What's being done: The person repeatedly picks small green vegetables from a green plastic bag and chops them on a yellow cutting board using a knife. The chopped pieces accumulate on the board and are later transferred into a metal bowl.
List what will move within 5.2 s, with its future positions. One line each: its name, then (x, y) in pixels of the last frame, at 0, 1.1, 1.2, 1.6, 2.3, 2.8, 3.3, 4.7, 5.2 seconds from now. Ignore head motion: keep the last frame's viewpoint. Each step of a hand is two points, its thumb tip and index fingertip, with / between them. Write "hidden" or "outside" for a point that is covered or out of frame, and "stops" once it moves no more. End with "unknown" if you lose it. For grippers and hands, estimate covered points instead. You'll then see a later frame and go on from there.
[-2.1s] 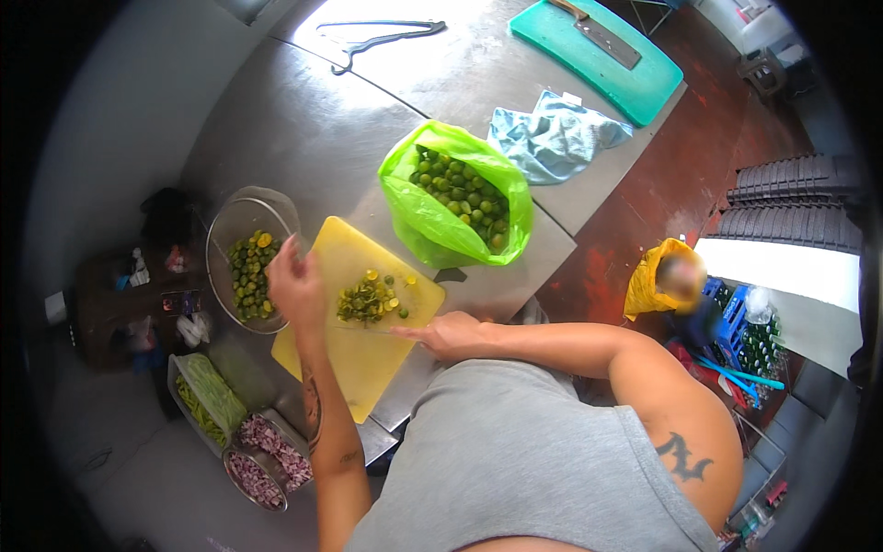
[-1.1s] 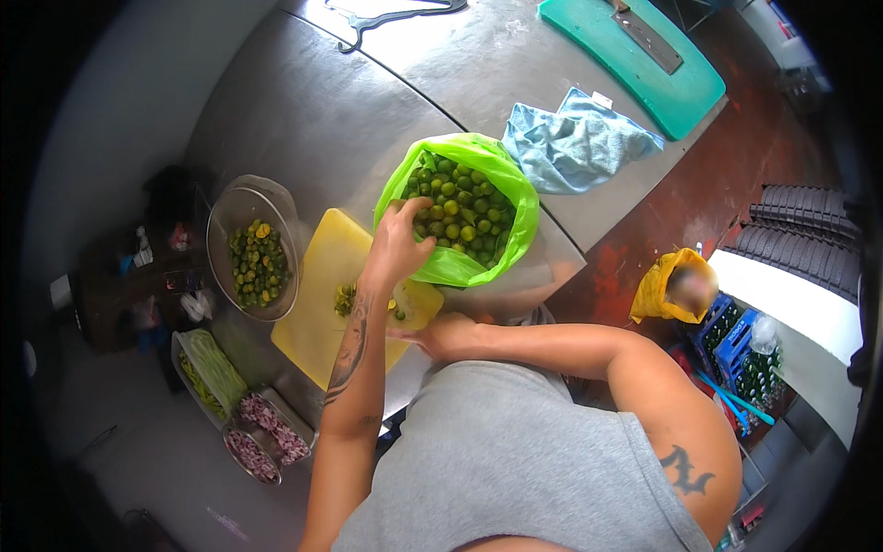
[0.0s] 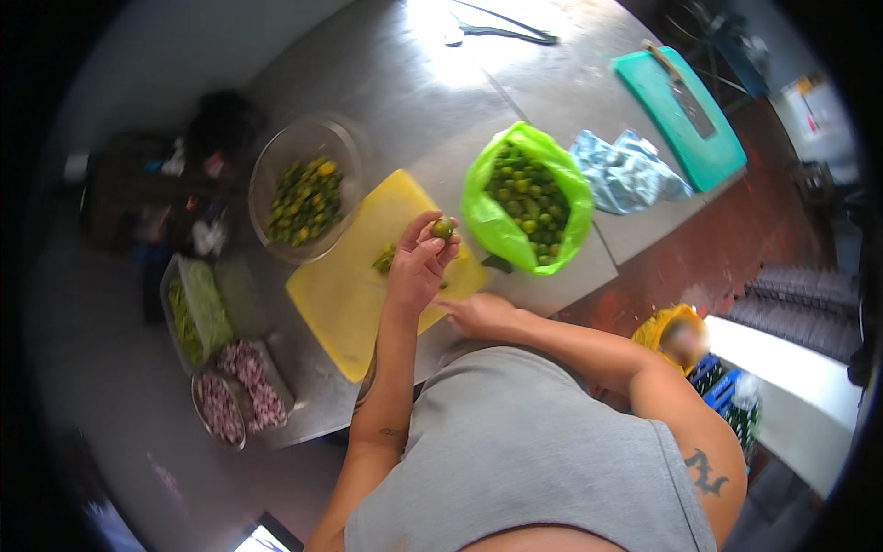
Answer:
kitchen knife: (430, 302) (413, 306) (401, 304) (416, 308) (419, 283) (415, 284) (414, 286) (403, 282) (420, 283)
small green calamansi: (441, 228) (396, 310) (396, 310) (396, 310) (330, 223) (326, 220) hidden hidden hidden
small green calamansi: hidden hidden hidden hidden hidden hidden hidden (522, 205) (384, 298)
left hand: (438, 243)/(438, 214) (402, 311)/(391, 302) (401, 311)/(391, 303) (403, 312)/(391, 304) (330, 230)/(326, 217) (326, 223)/(325, 213) (380, 195)/(373, 167) (522, 212)/(528, 194) (391, 299)/(382, 289)
right hand: (457, 321)/(429, 299) (466, 327)/(429, 304) (449, 322)/(414, 299) (463, 327)/(429, 305) (463, 309)/(434, 282) (461, 311)/(432, 283) (451, 313)/(424, 285) (451, 315)/(448, 307) (461, 311)/(433, 280)

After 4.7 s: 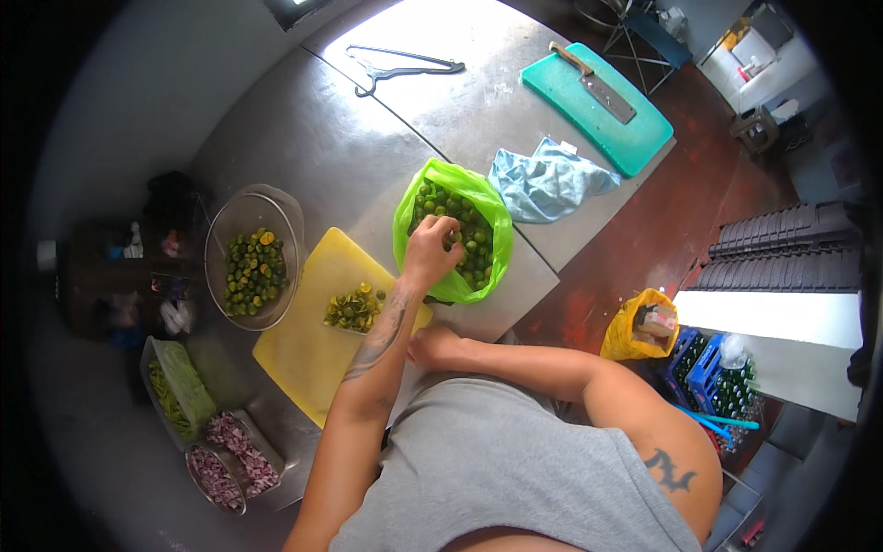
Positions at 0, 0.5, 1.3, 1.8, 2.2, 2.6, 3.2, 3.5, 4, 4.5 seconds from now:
kitchen knife: (359, 333) (373, 330) (376, 354) (392, 349) (381, 333) (378, 334) (371, 335) (387, 346) hidden hidden
small green calamansi: (451, 237) (343, 351) (353, 358) (355, 358) (286, 317) (271, 296) hidden hidden hidden hidden
left hand: (453, 244)/(454, 225) (350, 351)/(340, 343) (363, 357)/(350, 354) (361, 361)/(351, 357) (292, 323)/(282, 313) (274, 301)/(270, 292) (266, 287)/(252, 275) (438, 225)/(448, 207) (450, 202)/(458, 180) (425, 176)/(446, 148)
right hand: (410, 354)/(406, 348) (417, 349)/(384, 326) (425, 361)/(388, 345) (432, 357)/(399, 339) (428, 350)/(397, 328) (424, 351)/(396, 329) (413, 357)/(383, 336) (413, 359)/(379, 339) (409, 362)/(379, 344) (416, 358)/(382, 344)

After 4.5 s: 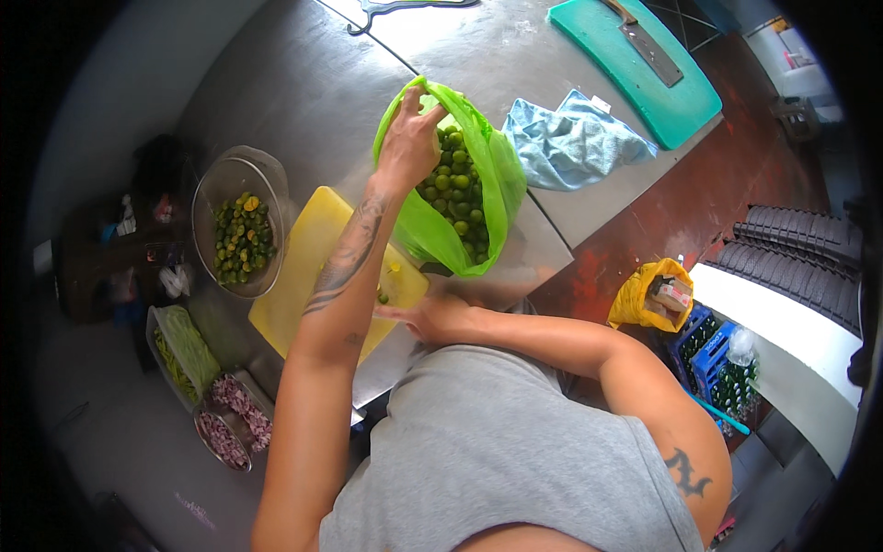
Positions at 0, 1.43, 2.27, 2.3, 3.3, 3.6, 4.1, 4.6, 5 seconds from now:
kitchen knife: hidden hidden (369, 326) (369, 325) (357, 329) (352, 329) (381, 326) (382, 313) (375, 312)
small green calamansi: hidden hidden (363, 330) (364, 330) (363, 330) (363, 333) (364, 331) (289, 299) (264, 259)
left hand: (425, 128)/(451, 96) (462, 181)/(464, 158) (366, 335)/(358, 330) (367, 335)/(359, 329) (370, 332)/(360, 327) (369, 331)/(358, 328) (370, 330)/(359, 327) (296, 299)/(288, 292) (262, 262)/(261, 253)
right hand: (413, 324)/(377, 310) (413, 330)/(389, 317) (416, 335)/(379, 320) (416, 335)/(379, 319) (402, 336)/(362, 324) (399, 336)/(361, 322) (426, 333)/(390, 319) (429, 325)/(394, 305) (427, 325)/(393, 307)

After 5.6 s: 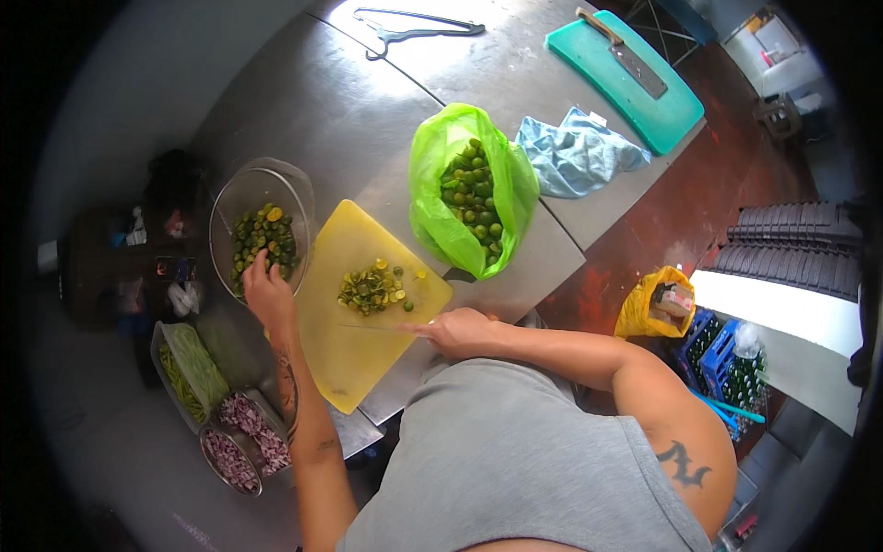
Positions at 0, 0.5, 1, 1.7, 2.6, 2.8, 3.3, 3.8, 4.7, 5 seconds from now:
kitchen knife: (390, 328) (404, 337) (398, 327) (391, 348) (405, 341) (398, 317) (396, 317) (390, 318) (402, 328) (406, 321)
small green calamansi: hidden hidden (344, 315) (366, 353) (365, 349) (315, 317) (279, 274) hidden hidden hidden
small green calamansi: hidden hidden hidden hidden hidden hidden hidden hidden (436, 192) (351, 309)
small green leaf: hidden hidden hidden hidden hidden hidden hidden hidden (449, 203) (367, 298)
left hand: (275, 266)/(265, 251) (460, 189)/(475, 170) (348, 319)/(338, 313) (372, 355)/(361, 353) (369, 350)/(357, 348) (321, 320)/(310, 317) (283, 277)/(275, 271) (276, 272)/(265, 267) (440, 203)/(440, 183) (362, 311)/(349, 302)
right hand: (434, 341)/(399, 326) (435, 342)/(398, 332) (438, 337)/(404, 321) (442, 352)/(404, 339) (448, 344)/(414, 328) (443, 329)/(413, 309) (441, 331)/(411, 310) (433, 334)/(402, 316) (429, 338)/(397, 323) (432, 332)/(401, 310)

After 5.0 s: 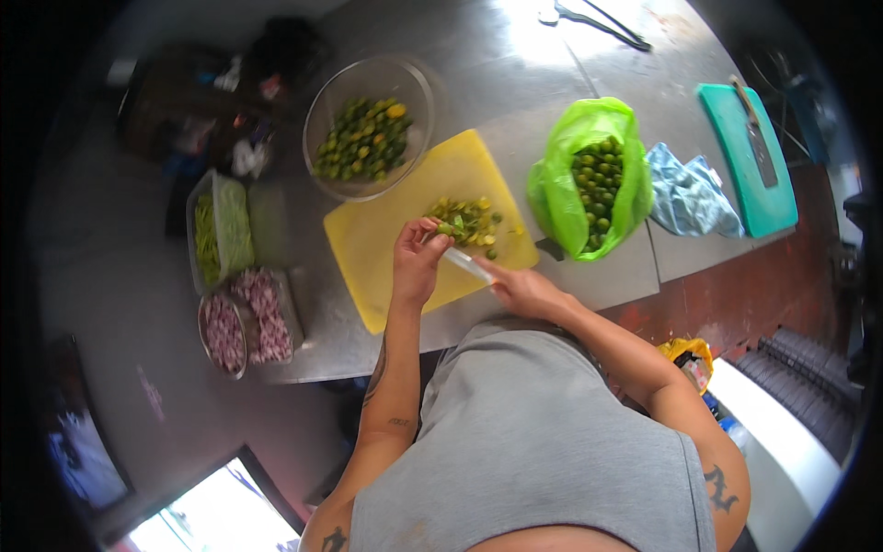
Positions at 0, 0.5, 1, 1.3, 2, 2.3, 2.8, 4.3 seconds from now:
kitchen knife: (476, 269) (455, 275) (425, 266) (453, 274) (464, 259) (459, 258) (463, 263) (472, 278)
small green calamansi: (433, 232) (425, 275) (426, 275) (428, 274) (358, 175) (360, 174) hidden hidden
small green leaf: (450, 229) (419, 266) (403, 245) (393, 232) (369, 201) stops
left hand: (444, 239)/(434, 225) (433, 274)/(424, 268) (434, 274)/(425, 268) (434, 276)/(424, 267) (362, 181)/(358, 169) (359, 176)/(358, 166) (367, 163)/(361, 153) (535, 147)/(540, 137)
right hand: (495, 290)/(475, 256) (500, 303)/(473, 274) (462, 287)/(433, 263) (493, 297)/(465, 270) (500, 291)/(477, 259) (499, 293)/(477, 260) (491, 292)/(469, 261) (493, 293)/(460, 263)

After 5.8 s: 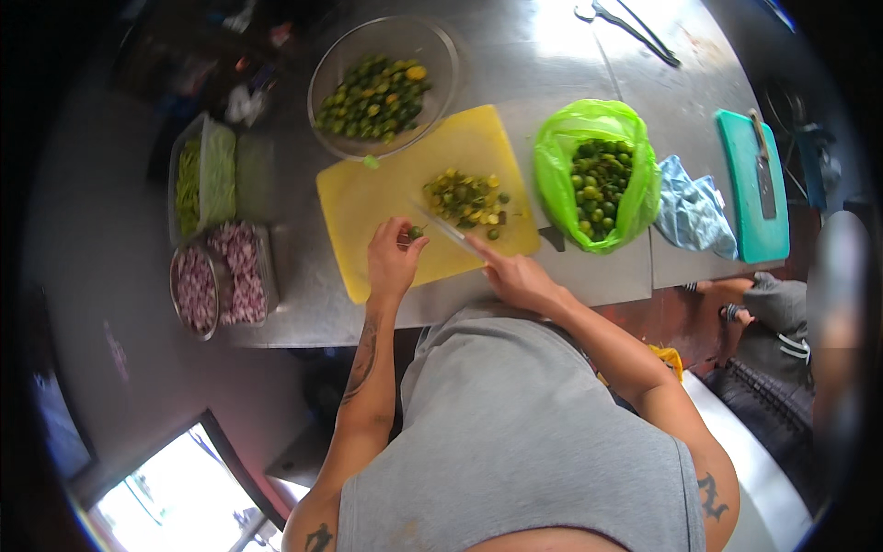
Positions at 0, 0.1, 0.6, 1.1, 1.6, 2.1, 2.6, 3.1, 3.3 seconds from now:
kitchen knife: (458, 237) (452, 235) (447, 253) (449, 253) (463, 231) (460, 230) (456, 231) hidden hidden
small green calamansi: (415, 232) (417, 243) (420, 244) (421, 246) (362, 146) (363, 133) hidden hidden hidden
left hand: (428, 234)/(416, 221) (423, 248)/(411, 237) (431, 248)/(419, 238) (431, 250)/(419, 238) (366, 151)/(359, 140) (362, 135)/(360, 128) (392, 111)/(382, 96) (603, 203)/(619, 185) (607, 195)/(614, 175)
right hand: (486, 272)/(469, 233) (485, 272)/(467, 233) (489, 287)/(463, 251) (488, 284)/(463, 251) (495, 272)/(482, 234) (494, 272)/(478, 235) (481, 272)/(466, 234) (481, 274)/(476, 268) (483, 275)/(469, 256)

